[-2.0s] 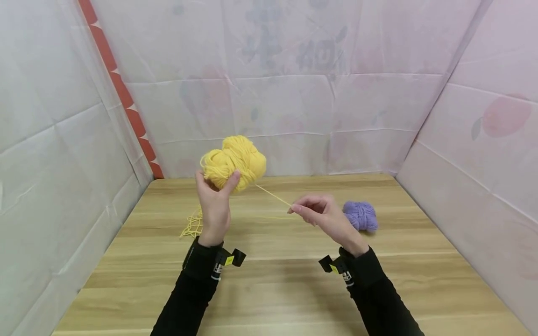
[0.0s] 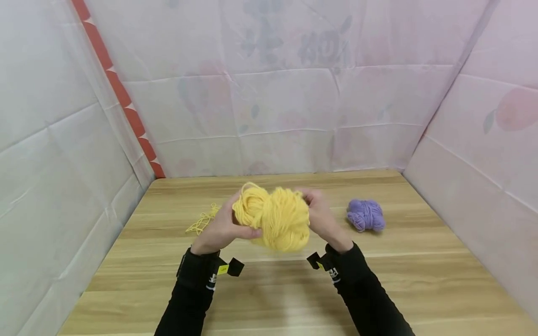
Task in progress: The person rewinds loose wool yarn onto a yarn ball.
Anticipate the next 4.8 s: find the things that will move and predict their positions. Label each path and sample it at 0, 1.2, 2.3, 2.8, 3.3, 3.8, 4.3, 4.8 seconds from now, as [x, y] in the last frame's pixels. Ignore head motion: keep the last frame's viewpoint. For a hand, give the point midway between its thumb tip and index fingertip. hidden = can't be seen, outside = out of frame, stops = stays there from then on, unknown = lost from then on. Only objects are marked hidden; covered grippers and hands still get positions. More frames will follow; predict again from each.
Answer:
yellow yarn ball: [274, 217] [245, 188] [258, 191] [232, 178] [260, 205] [274, 228] [249, 182] [229, 176]
left hand: [273, 217] [250, 191] [256, 195] [235, 179] [266, 209] [274, 225] [246, 184] [232, 179]
right hand: [294, 208] [305, 215] [286, 217] [284, 226] [307, 217] [297, 211] [280, 221] [291, 230]

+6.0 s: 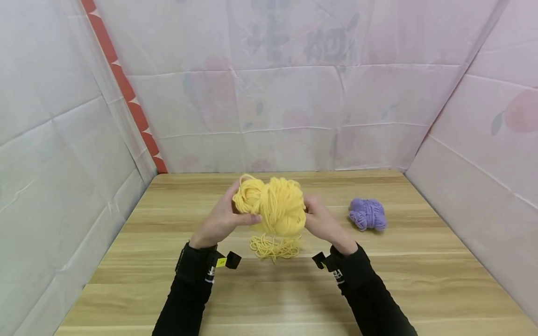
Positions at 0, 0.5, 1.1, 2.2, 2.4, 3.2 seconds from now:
yellow yarn ball: [272, 204] [228, 167] [250, 186] [268, 201] [257, 181] hidden
left hand: [270, 204] [227, 170] [253, 187] [266, 202] [255, 183] unknown
right hand: [297, 215] [291, 227] [312, 226] [296, 216] [289, 219] unknown

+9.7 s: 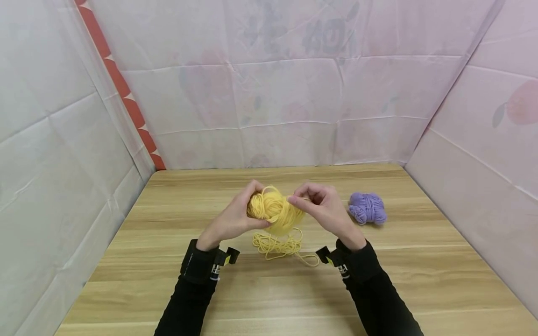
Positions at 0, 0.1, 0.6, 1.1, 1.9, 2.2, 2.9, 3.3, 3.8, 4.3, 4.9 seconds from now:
yellow yarn ball: [276, 210] [277, 211] [278, 218] [277, 212] [258, 180] [256, 180] [270, 194] [278, 208] [282, 221] [273, 203] [266, 187]
left hand: [278, 213] [279, 214] [278, 217] [275, 209] [256, 178] [256, 180] [272, 198] [279, 211] [283, 221] [271, 205] [267, 193]
right hand: [301, 203] [301, 203] [300, 201] [292, 208] [282, 215] [284, 216] [303, 206] [312, 198] [305, 198] [301, 199] [310, 189]

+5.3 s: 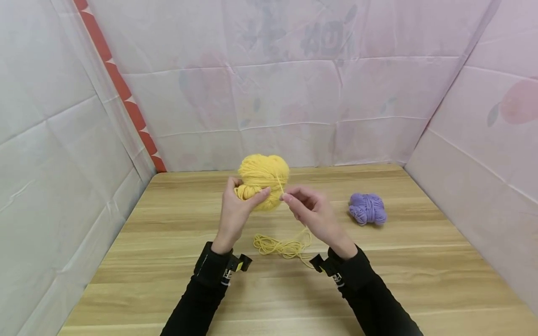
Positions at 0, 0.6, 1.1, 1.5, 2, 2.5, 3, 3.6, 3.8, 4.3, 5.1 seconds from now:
yellow yarn ball: [263, 181] [258, 176] [270, 187] [283, 209] [276, 199] [264, 184] [257, 179] [271, 193] [278, 207] [274, 206] [258, 184]
left hand: [266, 187] [262, 180] [269, 185] [287, 210] [280, 203] [269, 184] [264, 180] [274, 190] [282, 204] [281, 207] [261, 180]
right hand: [293, 201] [277, 221] [290, 214] [309, 199] [310, 190] [288, 209] [278, 219] [302, 210] [306, 203] [306, 194] [279, 216]

